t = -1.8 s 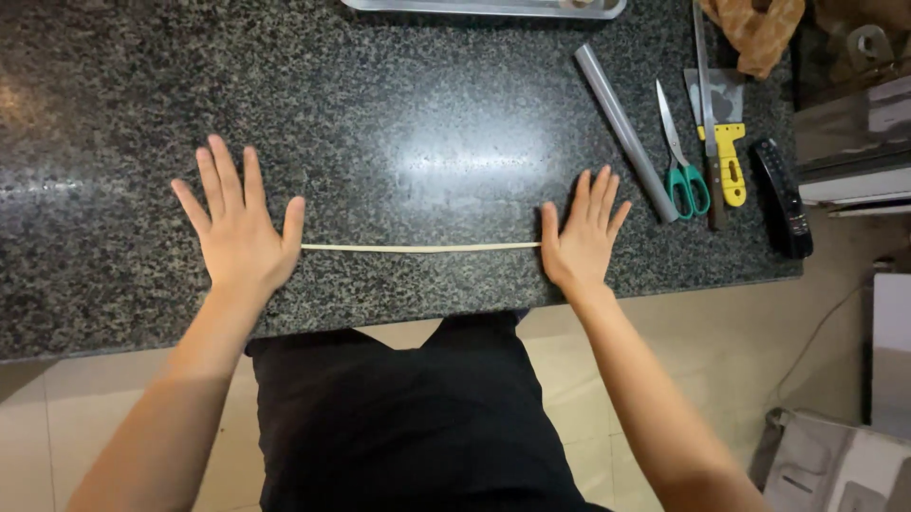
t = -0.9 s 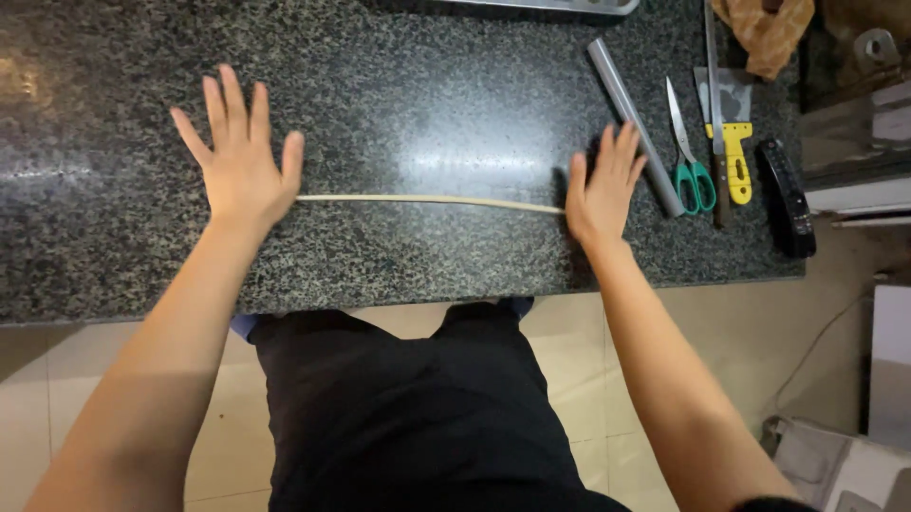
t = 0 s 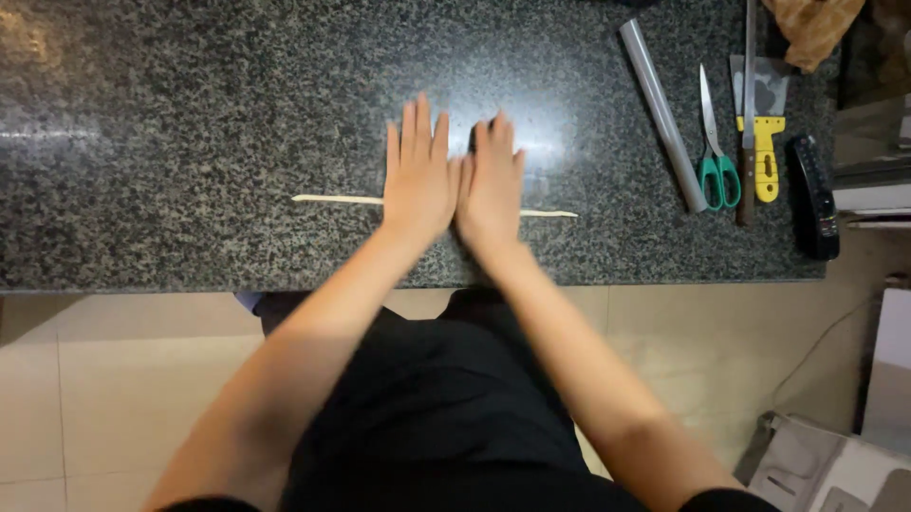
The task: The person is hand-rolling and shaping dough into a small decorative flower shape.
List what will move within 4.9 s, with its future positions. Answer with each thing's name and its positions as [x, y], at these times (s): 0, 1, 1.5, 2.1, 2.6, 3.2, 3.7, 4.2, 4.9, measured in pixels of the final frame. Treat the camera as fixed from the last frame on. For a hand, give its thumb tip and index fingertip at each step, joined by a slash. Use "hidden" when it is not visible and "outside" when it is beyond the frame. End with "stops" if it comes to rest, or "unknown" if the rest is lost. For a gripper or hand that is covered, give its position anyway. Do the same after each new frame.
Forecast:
thin dough strand: [436, 206] [435, 190] [447, 201] [456, 187] [460, 193] [456, 191] [446, 197] [447, 184] [490, 199]
left hand: [456, 159]/[439, 110] [448, 129]/[421, 68] [450, 146]/[411, 82] [418, 128]/[372, 65] [391, 123]/[354, 68] [346, 111]/[313, 59] [304, 112]/[270, 67] [282, 105]/[242, 64] [263, 108]/[226, 67]
right hand: [469, 160]/[483, 125] [452, 136]/[484, 94] [468, 162]/[499, 112] [522, 136]/[561, 96] [561, 138]/[596, 108] [594, 138]/[628, 114] [603, 148]/[632, 122] [612, 142]/[645, 114] [629, 155]/[654, 131]

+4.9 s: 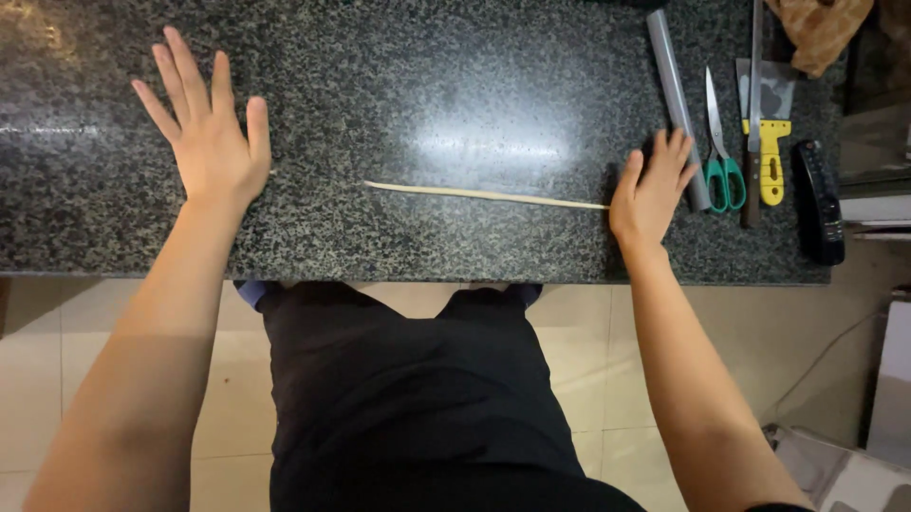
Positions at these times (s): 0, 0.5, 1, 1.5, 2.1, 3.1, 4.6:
thin dough strand: [491, 195] [509, 206] [500, 202] [482, 196] [459, 189] [455, 187] [469, 198]
left hand: [258, 99]/[222, 55] [255, 133]/[241, 94] [229, 163]/[228, 157] [249, 169]/[241, 166] [333, 182]/[328, 176] [348, 184]/[342, 178] [467, 189]/[464, 140]
right hand: [636, 154]/[664, 130] [660, 174]/[652, 161] [563, 210]/[562, 201] [430, 211]/[427, 198] [431, 201]/[429, 188] [430, 197]/[426, 188] [476, 197]/[495, 158]

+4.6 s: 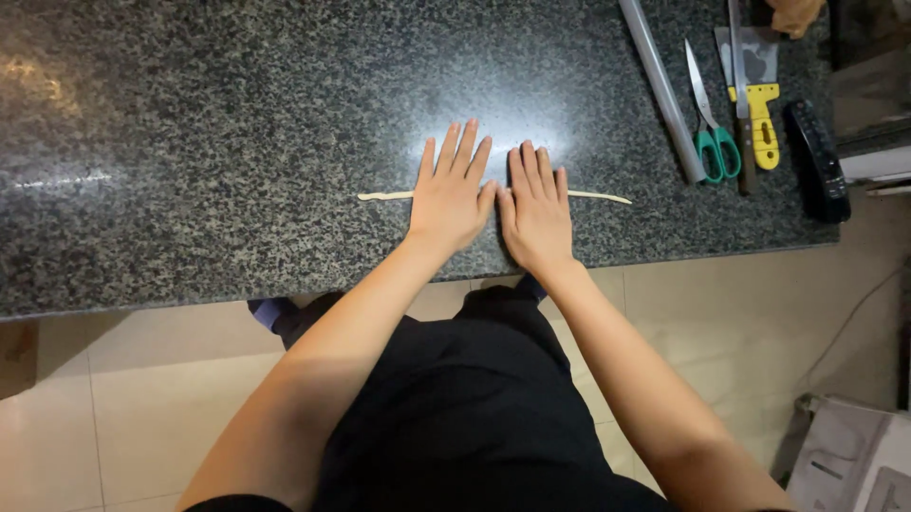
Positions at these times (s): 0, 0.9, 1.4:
left hand: [493, 183]/[485, 135] [474, 218]/[466, 167] [378, 213]/[374, 183]
right hand: [502, 191]/[516, 150] [500, 225]/[519, 178] [620, 199]/[633, 180]

